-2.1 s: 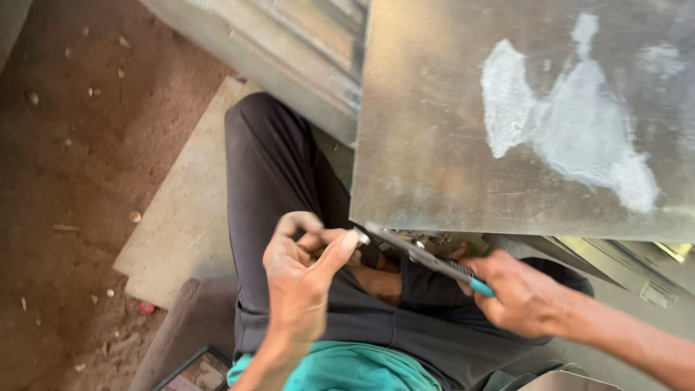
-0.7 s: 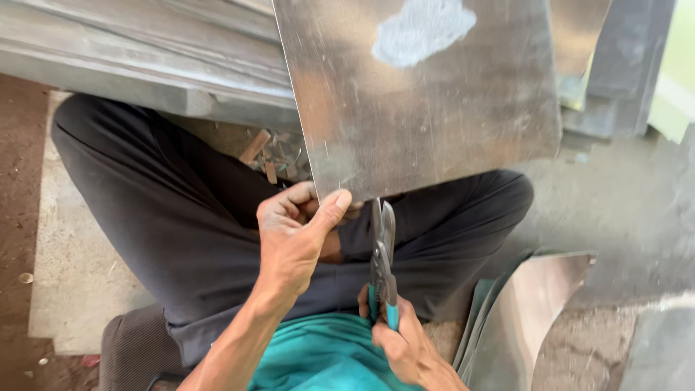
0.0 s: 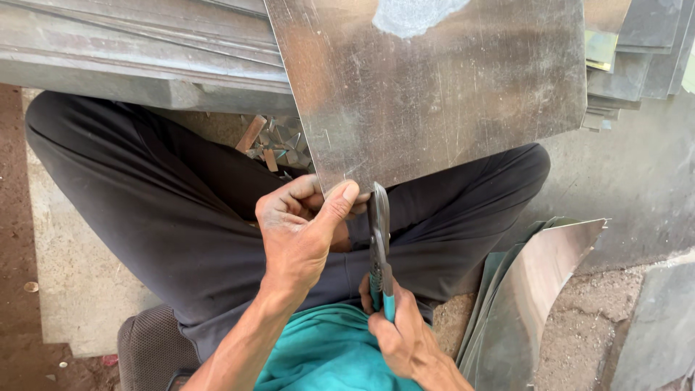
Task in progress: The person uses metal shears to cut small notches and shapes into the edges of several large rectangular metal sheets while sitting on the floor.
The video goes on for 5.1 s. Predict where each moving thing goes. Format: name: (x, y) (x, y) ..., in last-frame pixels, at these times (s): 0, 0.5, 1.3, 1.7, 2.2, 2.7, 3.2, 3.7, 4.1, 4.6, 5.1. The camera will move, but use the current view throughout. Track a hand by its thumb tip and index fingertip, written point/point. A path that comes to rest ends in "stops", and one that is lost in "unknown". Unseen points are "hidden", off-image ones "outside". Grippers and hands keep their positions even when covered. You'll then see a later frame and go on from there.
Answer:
teal-handled metal shears: (380, 254) (376, 256) (449, 261) (460, 252) (431, 267) (383, 274) (365, 264) (373, 261) (365, 252) (352, 237) (422, 278)
metal sheet with white patch: (429, 49) (417, 55) (409, 44) (430, 62) (384, 35) (341, 26) (347, 32) (358, 36) (356, 23) (332, 12) outside
left hand: (352, 190)/(355, 189) (315, 100)/(301, 155) (479, 196)/(466, 186) (486, 195)/(475, 186) (472, 186)/(460, 176) (305, 211)/(302, 205) (304, 212)/(303, 215) (311, 213)/(308, 217) (311, 215)/(305, 219) (296, 220)/(293, 221) (279, 175)/(294, 135)
right hand: (376, 322)/(370, 302) (380, 319)/(379, 311) (429, 314)/(414, 278) (444, 305)/(434, 292) (421, 319)/(409, 304) (417, 344)/(375, 293) (393, 335)/(372, 267) (396, 323)/(383, 295) (382, 312)/(375, 278) (374, 295)/(371, 283) (408, 330)/(403, 320)

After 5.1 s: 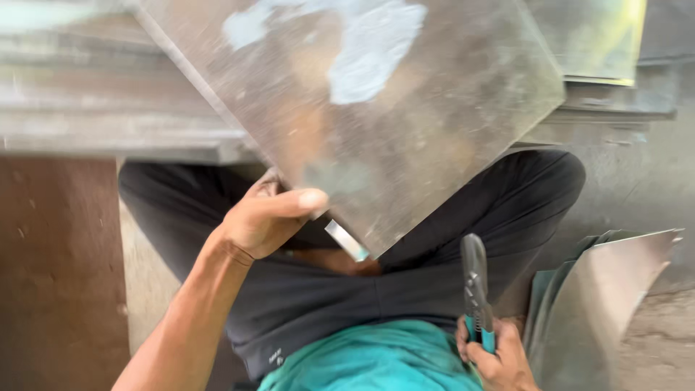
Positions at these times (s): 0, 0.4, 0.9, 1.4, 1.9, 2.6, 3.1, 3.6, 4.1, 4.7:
teal-handled metal shears: (476, 295) (471, 297) (525, 273) (510, 269) (476, 284) (481, 277) (451, 299) (455, 298) (446, 313) (408, 291)
metal sheet with white patch: (347, 65) (482, 74) (574, 103) (561, 102) (519, 83) (504, 87) (480, 72) (333, 59) (324, 62) (317, 77)
left hand: (334, 216)/(344, 179) (505, 226)/(495, 211) (545, 238)/(533, 224) (540, 238)/(529, 226) (524, 235)/(497, 187) (514, 240)/(502, 228) (461, 262)/(444, 178) (349, 224)/(349, 197) (338, 227)/(336, 213) (348, 246)/(305, 231)
right hand: (466, 349)/(459, 339) (453, 341)/(438, 287) (495, 331)/(487, 281) (477, 318)/(468, 314) (473, 353)/(451, 294) (471, 326)/(463, 316) (456, 350)/(448, 328) (476, 353)/(460, 341) (476, 368)/(447, 324) (451, 361)/(423, 318)

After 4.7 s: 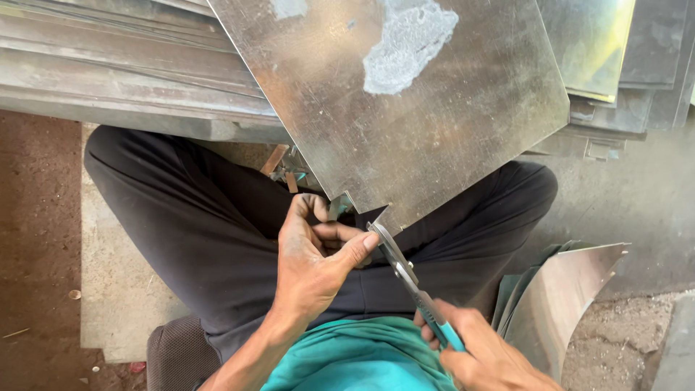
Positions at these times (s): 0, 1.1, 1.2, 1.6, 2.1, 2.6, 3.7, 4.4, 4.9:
teal-handled metal shears: (414, 286) (424, 265) (427, 262) (421, 276) (359, 247) (362, 240) (440, 246) (436, 241) (430, 253)
metal sheet with white patch: (386, 65) outside outside outside outside (385, 1) (333, 83) (323, 80) (271, 52)
left hand: (371, 235)/(328, 218) (454, 180)/(454, 159) (288, 131)/(307, 123) (157, 61)/(180, 85) (294, 189)/(298, 168) (286, 157)/(289, 171) (412, 195)/(408, 183) (410, 198)/(409, 185) (429, 172)/(409, 173)
right hand: (453, 354)/(428, 311) (421, 296)/(406, 282) (419, 294)/(404, 279) (417, 304)/(397, 277) (372, 317)/(348, 281) (376, 297)/(366, 269) (439, 316)/(419, 253) (427, 299)/(418, 278) (435, 305)/(434, 295)

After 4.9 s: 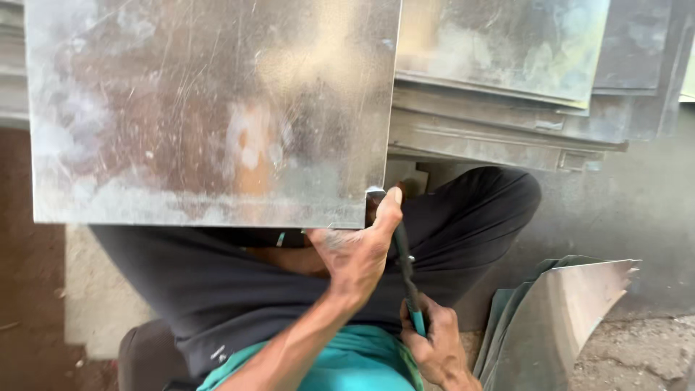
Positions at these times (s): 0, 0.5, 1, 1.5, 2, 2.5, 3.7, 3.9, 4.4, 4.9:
teal-handled metal shears: (407, 274) (426, 275) (405, 262) (421, 258) (404, 296) (365, 250) (402, 298) (408, 295) (372, 290) (360, 273)
metal sheet with white patch: (212, 76) (256, 68) (339, 78) (332, 79) (152, 96) (106, 82) (193, 78) (195, 71) (320, 67) (309, 62)
left hand: (390, 194)/(370, 194) (326, 204)/(349, 194) (433, 204)/(417, 180) (441, 200)/(437, 188) (231, 220)/(234, 211) (190, 263)/(168, 210) (298, 246)/(290, 244) (293, 248)/(287, 236) (243, 242)/(251, 223) (243, 242)/(210, 238)
right hand: (409, 328)/(409, 318) (414, 336)/(404, 314) (406, 317)/(398, 303) (406, 310)/(399, 296) (408, 353)/(380, 315) (381, 308)/(342, 253) (403, 350)/(401, 338) (409, 352)/(404, 343) (384, 360)/(363, 308) (357, 329)/(342, 300)

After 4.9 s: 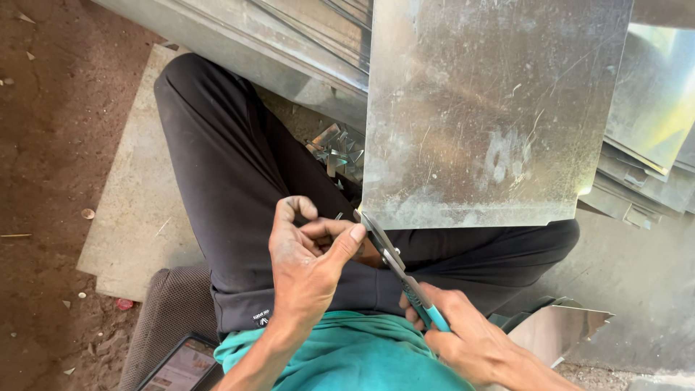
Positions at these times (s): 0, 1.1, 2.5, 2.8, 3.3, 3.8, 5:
teal-handled metal shears: (404, 276) (388, 315) (388, 315) (388, 315) (388, 315) (389, 304) (435, 343)
metal sheet with white patch: (489, 76) (567, 207) outside (602, 359) stops
plain shiny metal sheet: (665, 12) (665, 12) (665, 12) (665, 12) (665, 12) outside hidden
left hand: (357, 227)/(317, 214) (498, 207)/(502, 202) outside outside (547, 255)/(540, 246) (388, 6)/outside (428, 349)/(421, 381)
right hand: (429, 331)/(408, 300) (567, 376)/(563, 365) outside outside (538, 347)/(540, 341) (415, 309)/(412, 299) (440, 331)/(428, 318)

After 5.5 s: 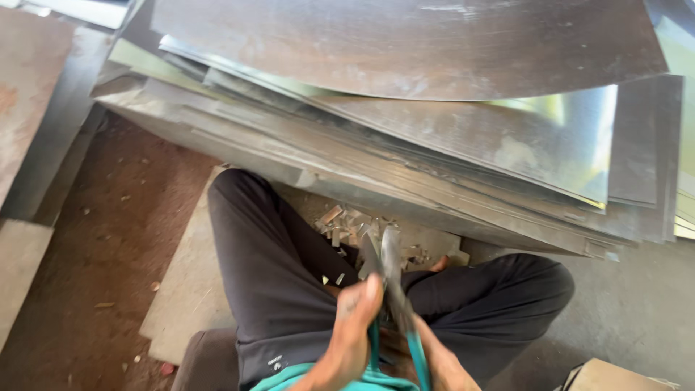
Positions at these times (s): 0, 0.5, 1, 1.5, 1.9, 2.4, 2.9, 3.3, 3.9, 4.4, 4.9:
teal-handled metal shears: (393, 304) (391, 224) (348, 253) (326, 252) (321, 246) (342, 249) (443, 310) (454, 310) (466, 319) (474, 300) (533, 332)
plain shiny metal sheet: (413, 41) outside (298, 43) (277, 79) (279, 95) (302, 81) (413, 121) (459, 125) (452, 134) (459, 141) (431, 127)
left hand: (381, 287)/(401, 318) (160, 1)/(160, 11) (238, 219)/(240, 211) (229, 240)/(226, 222) (233, 249)/(197, 261) (162, 170)/(196, 167) (409, 208)/(407, 235) (377, 204)/(384, 206) (395, 226)/(401, 220) (397, 195)/(390, 213) (462, 222)/(455, 244)
right hand: (427, 369)/(398, 310) (385, 277)/(377, 262) (377, 288)/(373, 282) (374, 285)/(338, 265) (379, 267)/(345, 239) (391, 264)/(376, 257) (444, 365)/(436, 359) (471, 371)/(448, 333) (494, 379)/(474, 345) (503, 347)/(510, 344) (509, 384)/(503, 357)

